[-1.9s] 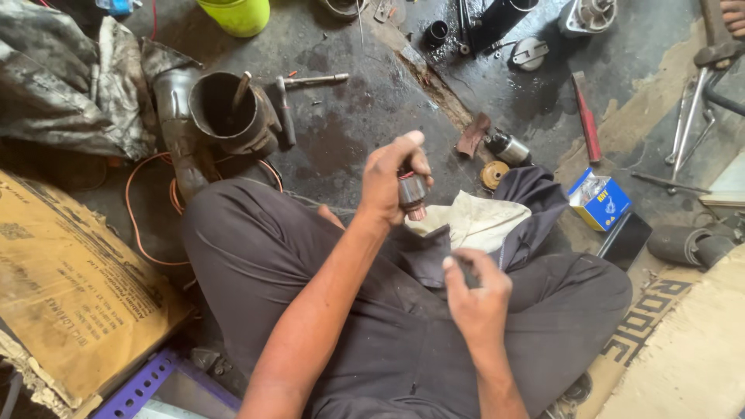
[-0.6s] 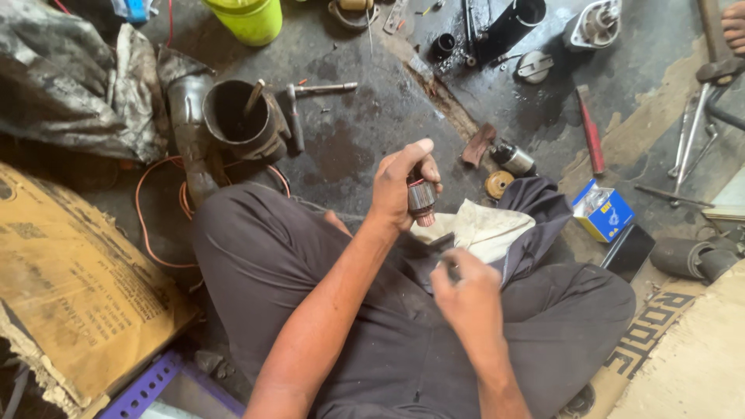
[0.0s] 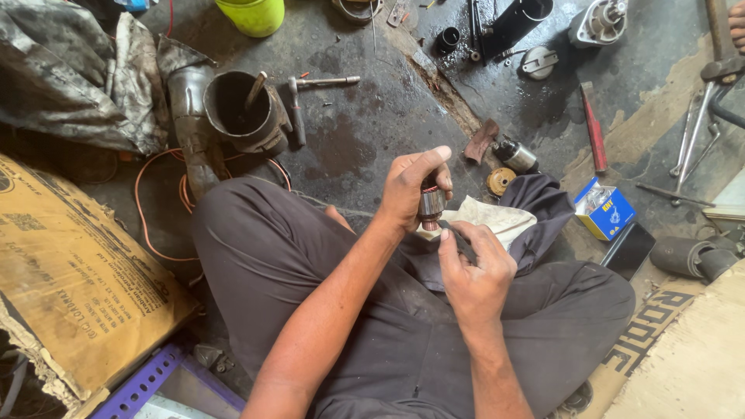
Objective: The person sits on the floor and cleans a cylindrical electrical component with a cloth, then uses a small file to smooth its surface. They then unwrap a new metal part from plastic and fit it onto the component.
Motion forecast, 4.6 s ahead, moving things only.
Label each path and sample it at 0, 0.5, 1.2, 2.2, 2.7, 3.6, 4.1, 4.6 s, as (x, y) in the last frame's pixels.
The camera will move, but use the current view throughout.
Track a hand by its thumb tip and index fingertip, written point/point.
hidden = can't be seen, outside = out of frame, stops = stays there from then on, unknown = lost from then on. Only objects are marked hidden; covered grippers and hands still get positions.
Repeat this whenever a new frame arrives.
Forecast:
small flat dark file: (461, 241) (454, 252) (466, 242) (466, 243) (467, 242) (473, 262) (465, 247) (464, 244)
left hand: (441, 152)/(442, 178) (436, 146)/(441, 172) (441, 150)/(444, 178) (432, 147)/(436, 176) (434, 147)/(439, 174) (421, 142)/(421, 179) (435, 149)/(435, 184) (435, 148)/(436, 183)
right hand: (447, 231)/(454, 224) (439, 244)/(443, 238) (453, 230)/(460, 223) (451, 232)/(458, 225) (451, 227)/(458, 222) (455, 249)/(460, 242) (449, 234)/(451, 225) (448, 231)/(451, 223)

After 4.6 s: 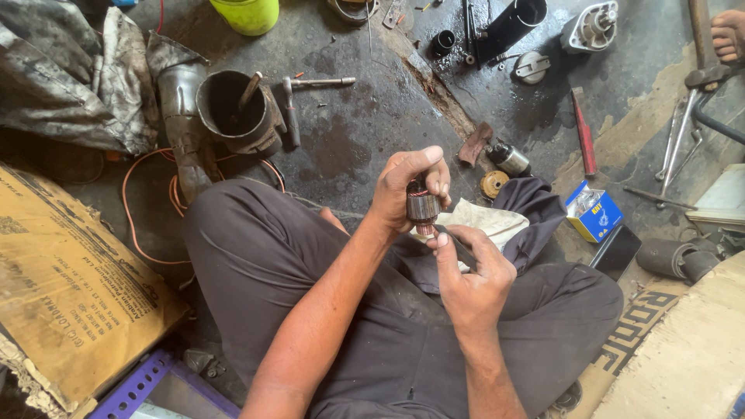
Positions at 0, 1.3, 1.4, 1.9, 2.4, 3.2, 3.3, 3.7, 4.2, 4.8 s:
cylindrical motor armature with copper end: (421, 206) (418, 207) (418, 207) (408, 180) (422, 202) (431, 206) (431, 207) (425, 205) (429, 210) (420, 199)
small flat dark file: (459, 247) (460, 248) (459, 247) (428, 286) (461, 243) (454, 247) (453, 247) (453, 265) (454, 251) (450, 270)
left hand: (430, 151)/(431, 186) (429, 152)/(423, 181) (428, 151)/(419, 180) (387, 123)/(398, 160) (418, 142)/(409, 183) (436, 153)/(423, 189) (437, 153)/(425, 189) (431, 151)/(430, 187) (439, 158)/(426, 193) (426, 144)/(425, 177)
right hand: (443, 233)/(446, 226) (442, 237)/(444, 226) (441, 236)/(443, 226) (418, 276)/(419, 271) (449, 237)/(448, 233) (443, 238)/(443, 235) (443, 241)/(445, 236) (440, 255)/(446, 250) (443, 238)/(447, 228) (437, 255)/(438, 246)

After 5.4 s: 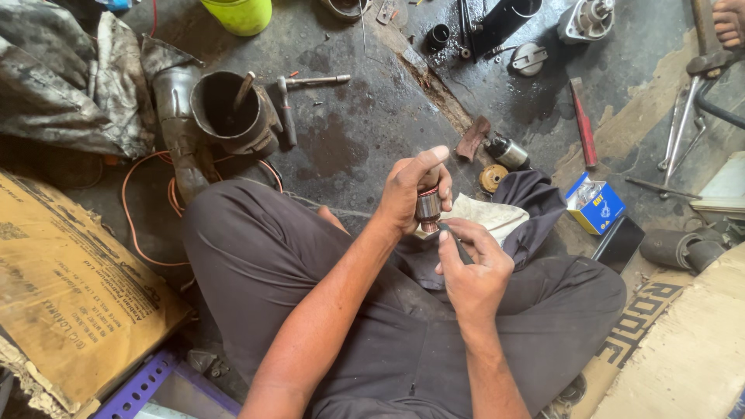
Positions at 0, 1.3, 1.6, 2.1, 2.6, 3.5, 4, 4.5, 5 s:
small flat dark file: (458, 244) (460, 250) (463, 243) (461, 242) (461, 244) (464, 246) (465, 247) (464, 247) (436, 269)
left hand: (436, 152)/(421, 189) (429, 148)/(433, 182) (429, 148)/(431, 182) (427, 150)/(426, 182) (427, 140)/(426, 184) (462, 169)/(431, 193) (461, 169)/(429, 193) (462, 171)/(427, 193) (450, 158)/(423, 185)
right hand: (443, 235)/(448, 227) (444, 238)/(444, 233) (449, 234)/(447, 227) (446, 234)/(445, 226) (453, 239)/(449, 232) (451, 234)/(453, 223) (451, 233)/(452, 225) (449, 232)/(452, 224) (431, 256)/(433, 248)

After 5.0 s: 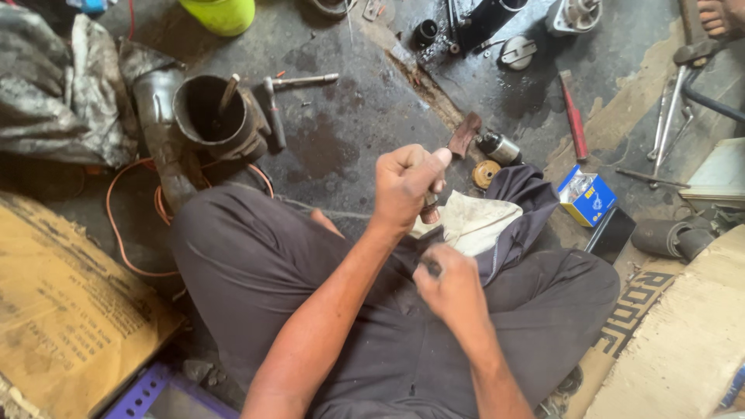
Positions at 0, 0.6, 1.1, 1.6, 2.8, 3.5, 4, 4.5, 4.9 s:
cylindrical motor armature with copper end: (428, 200) (431, 206) (419, 196) hidden hidden (393, 192) (399, 218) (407, 222) (404, 225)
small flat dark file: (432, 268) (464, 240) (432, 266) (447, 210) hidden (448, 205) hidden hidden hidden
small blue and yellow carton: (587, 197) (587, 197) (587, 197) (587, 197) (464, 212) (588, 183) (564, 192) stops
clear plastic wrapper: hidden hidden hidden hidden (439, 202) (414, 132) (446, 198) (448, 186) (442, 200)
round metal brush holder plate: hidden hidden hidden hidden hidden (412, 140) (458, 195) (453, 197) (444, 204)
left hand: (442, 156)/(416, 184) (451, 166)/(416, 189) (426, 150)/(405, 175) (477, 286)/(491, 297) (434, 201)/(433, 196) (401, 156)/(401, 154) (428, 186)/(426, 190) (439, 197)/(438, 188) (438, 212)/(439, 187)
right hand: (427, 254)/(428, 246) (445, 226)/(451, 219) (423, 257)/(426, 251) (437, 257)/(446, 212) (446, 227)/(468, 191) (549, 188)/(618, 177) (447, 202)/(452, 181) (465, 196)/(472, 195) (460, 213)/(458, 193)

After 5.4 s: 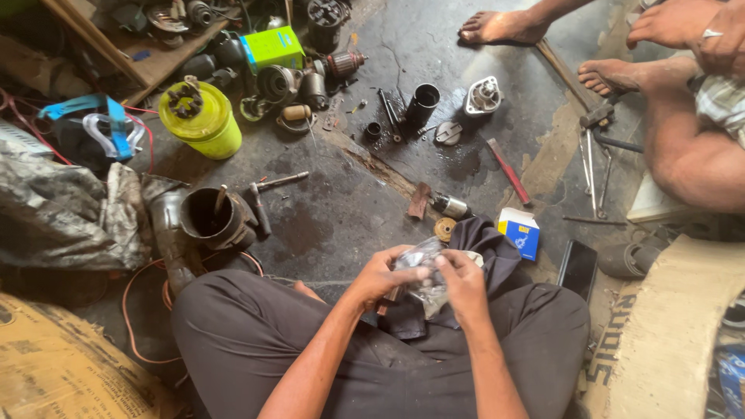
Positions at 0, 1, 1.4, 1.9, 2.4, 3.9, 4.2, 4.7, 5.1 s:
cylindrical motor armature with copper end: (390, 293) hidden hidden hidden hidden (366, 277) (370, 266) (383, 283) (389, 289)
small flat dark file: hidden (459, 252) (426, 268) (425, 271) (423, 275) hidden hidden hidden hidden
clear plastic wrapper: (420, 260) (411, 260) (413, 257) (413, 261) (417, 266) (385, 268) (413, 277) (411, 287) (420, 287)
round metal brush holder plate: (424, 268) (408, 267) hidden hidden hidden (399, 286) (460, 315) (431, 320) (441, 303)
left hand: (421, 272)/(424, 254) (405, 249)/(403, 242) (410, 249)/(409, 244) (416, 256)/(416, 248) (415, 260)/(416, 251) (367, 232)/(371, 231) (367, 229)/(375, 229) (396, 246)/(401, 249) (407, 254)/(412, 255)
right hand: (441, 260)/(438, 256) (464, 256)/(473, 239) (428, 271)/(432, 260) (436, 270)/(429, 277) (435, 274)/(430, 282) (413, 298)/(420, 299) (447, 317)/(456, 297) (415, 295)/(418, 274) (430, 291)/(429, 278)

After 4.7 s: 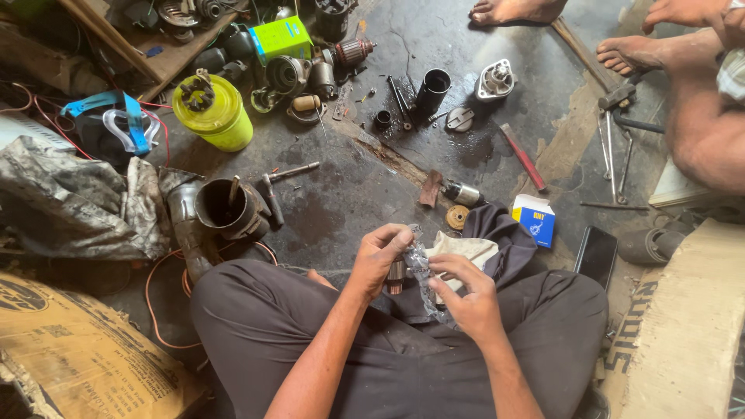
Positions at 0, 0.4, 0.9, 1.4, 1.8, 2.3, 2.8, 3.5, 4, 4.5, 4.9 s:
cylindrical motor armature with copper end: (396, 271) (402, 277) (406, 287) (411, 296) (414, 303) (399, 254) (441, 277) (447, 287) (447, 293) (449, 289) (434, 274)
clear plastic wrapper: (423, 274) (431, 273) (383, 232) (380, 219) stops
round metal brush holder plate: (443, 307) (454, 291) (494, 260) (466, 268) (468, 270) (468, 276) (484, 284) (483, 293) (473, 297) (471, 285) (461, 269)
left hand: (408, 234)/(413, 238) (419, 242)/(424, 243) (382, 219)/(367, 208) (439, 282)/(441, 276) (432, 259)/(439, 275) (398, 234)/(405, 235) (446, 278)/(443, 277) (454, 286)/(455, 289) (454, 287)/(460, 287) (440, 277)/(461, 280) (443, 297)/(449, 255)
right hand: (427, 283)/(431, 262) (443, 279)/(442, 266) (505, 272)/(501, 268) (483, 277)/(481, 279) (485, 282)/(483, 275) (462, 295)/(477, 255) (482, 312)/(490, 264) (486, 318)/(488, 272) (473, 323)/(473, 276) (494, 293)/(494, 267) (509, 213)/(521, 193)

